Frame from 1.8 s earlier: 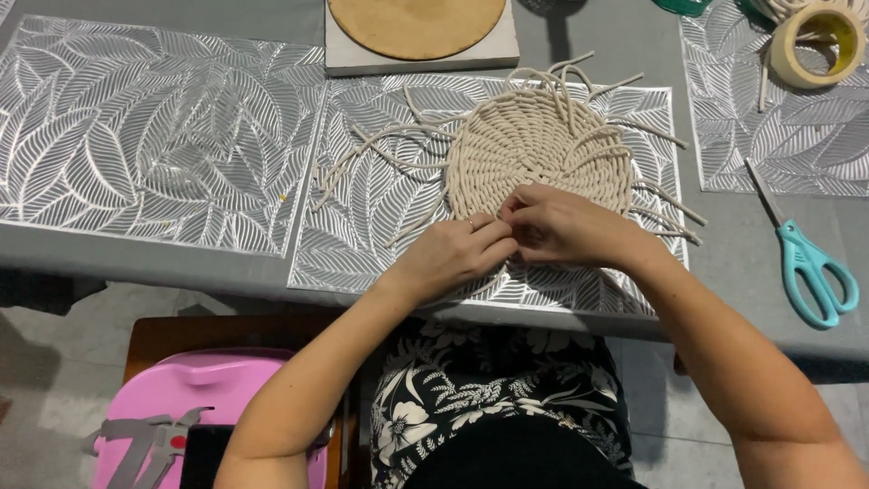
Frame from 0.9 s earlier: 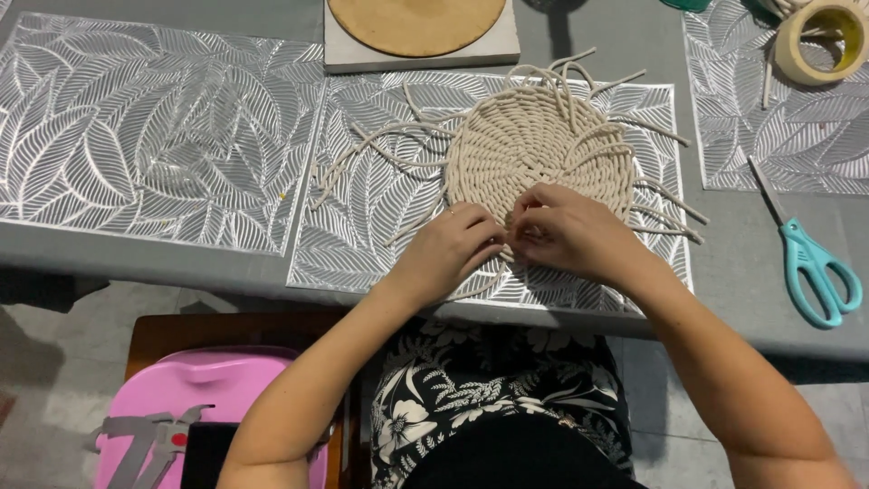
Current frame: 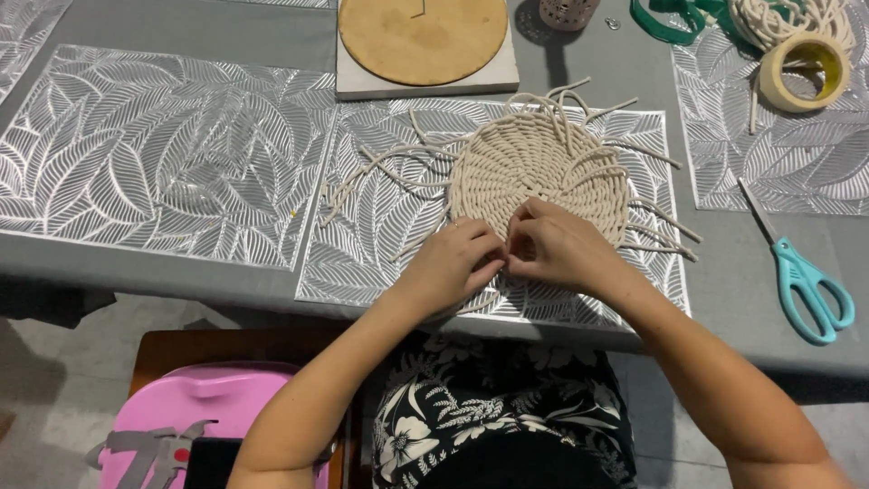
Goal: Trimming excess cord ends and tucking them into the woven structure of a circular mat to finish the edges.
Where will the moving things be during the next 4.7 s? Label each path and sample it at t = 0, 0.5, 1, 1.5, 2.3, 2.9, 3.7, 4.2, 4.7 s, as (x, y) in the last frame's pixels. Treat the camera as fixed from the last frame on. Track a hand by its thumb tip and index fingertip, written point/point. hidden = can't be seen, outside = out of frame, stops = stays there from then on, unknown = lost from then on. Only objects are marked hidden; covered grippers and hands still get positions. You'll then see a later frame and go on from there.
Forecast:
left hand: (502, 265)/(500, 253) (503, 256)/(503, 244) (503, 254)/(500, 249) (498, 254)/(500, 251) (501, 265)/(496, 257) (500, 257)/(492, 248) (500, 238)/(498, 243) (492, 246)/(493, 248) (502, 251)/(499, 246)
right hand: (504, 269)/(520, 256) (510, 260)/(520, 255) (515, 255)/(520, 250) (510, 264)/(517, 251) (511, 259)/(514, 247) (506, 259)/(520, 250) (521, 251)/(526, 247) (514, 260)/(516, 247) (524, 246)/(526, 237)

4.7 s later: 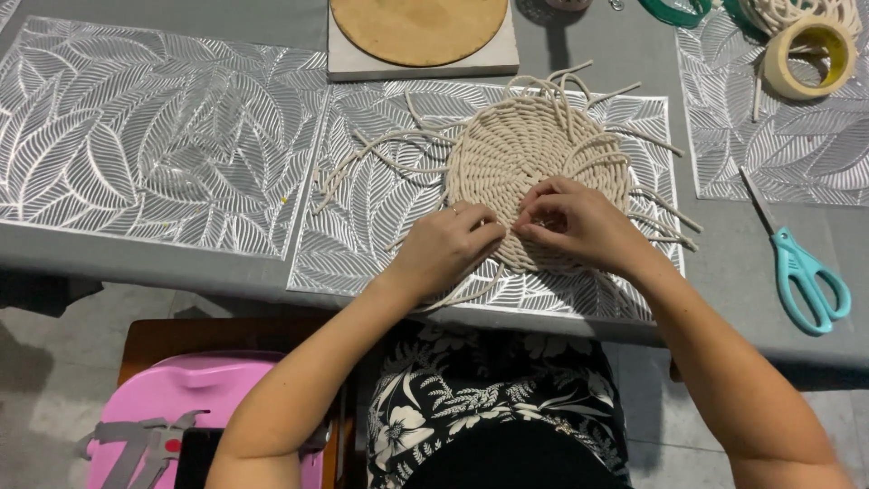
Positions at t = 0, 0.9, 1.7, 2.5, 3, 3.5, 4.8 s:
left hand: (501, 240)/(498, 234) (494, 247)/(492, 239) (490, 251)/(496, 243) (485, 262)/(503, 242) (484, 263)/(502, 241) (484, 264)/(500, 240) (527, 170)/(512, 113)
right hand: (523, 235)/(525, 226) (509, 242)/(513, 236) (507, 243)/(520, 238) (513, 244)/(523, 237) (513, 243)/(519, 237) (509, 244)/(519, 238) (541, 170)/(561, 115)

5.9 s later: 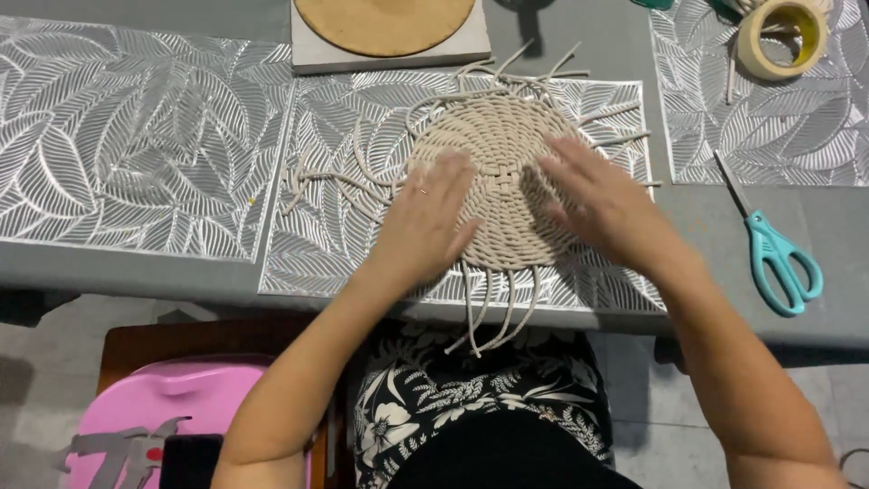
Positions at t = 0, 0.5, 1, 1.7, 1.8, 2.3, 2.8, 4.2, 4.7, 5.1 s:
teal-handled scissors: (763, 232) (765, 231) (800, 239) (636, 353) (613, 339) (589, 320) (761, 198) (751, 202) stops
short beige cord piece: hidden hidden hidden hidden hidden (520, 347) (264, 218) (243, 168) stops
left hand: (481, 223)/(475, 169) (549, 329)/(525, 294) (529, 318)/(522, 317) (532, 324)/(543, 325) (539, 320)/(548, 324) (535, 307)/(549, 323) (286, 191)/(282, 194) (509, 264)/(500, 252) stops
right hand: (550, 206)/(529, 162) (782, 257)/(784, 232) (807, 283)/(822, 228) (622, 373)/(635, 384) (604, 359)/(552, 335) (582, 347)/(573, 349) (732, 217)/(756, 210) (522, 269)/(528, 263) (520, 262)/(528, 260) (526, 267)/(532, 257)

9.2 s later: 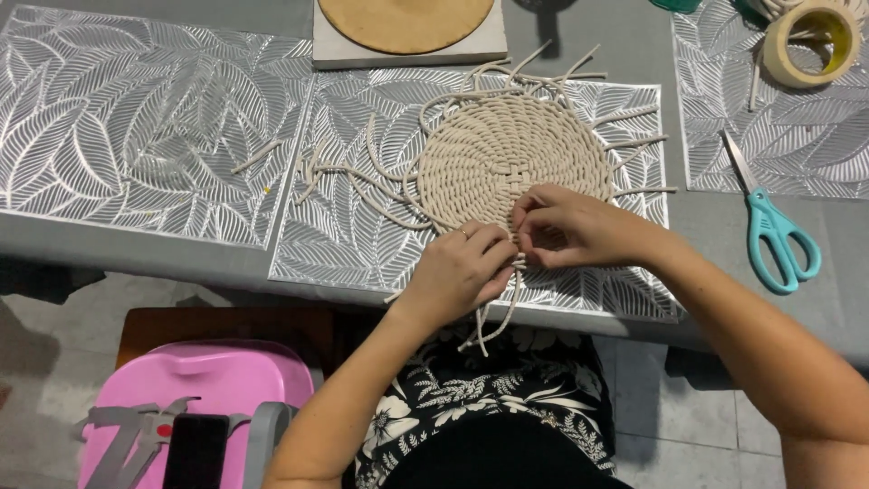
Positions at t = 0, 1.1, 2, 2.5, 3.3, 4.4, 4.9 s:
right hand: (528, 262)/(529, 247) (520, 261)/(517, 246) (520, 253)/(520, 245) (525, 259)/(529, 250) (515, 253)/(519, 243) (520, 255)/(522, 241) (516, 243)/(521, 233)

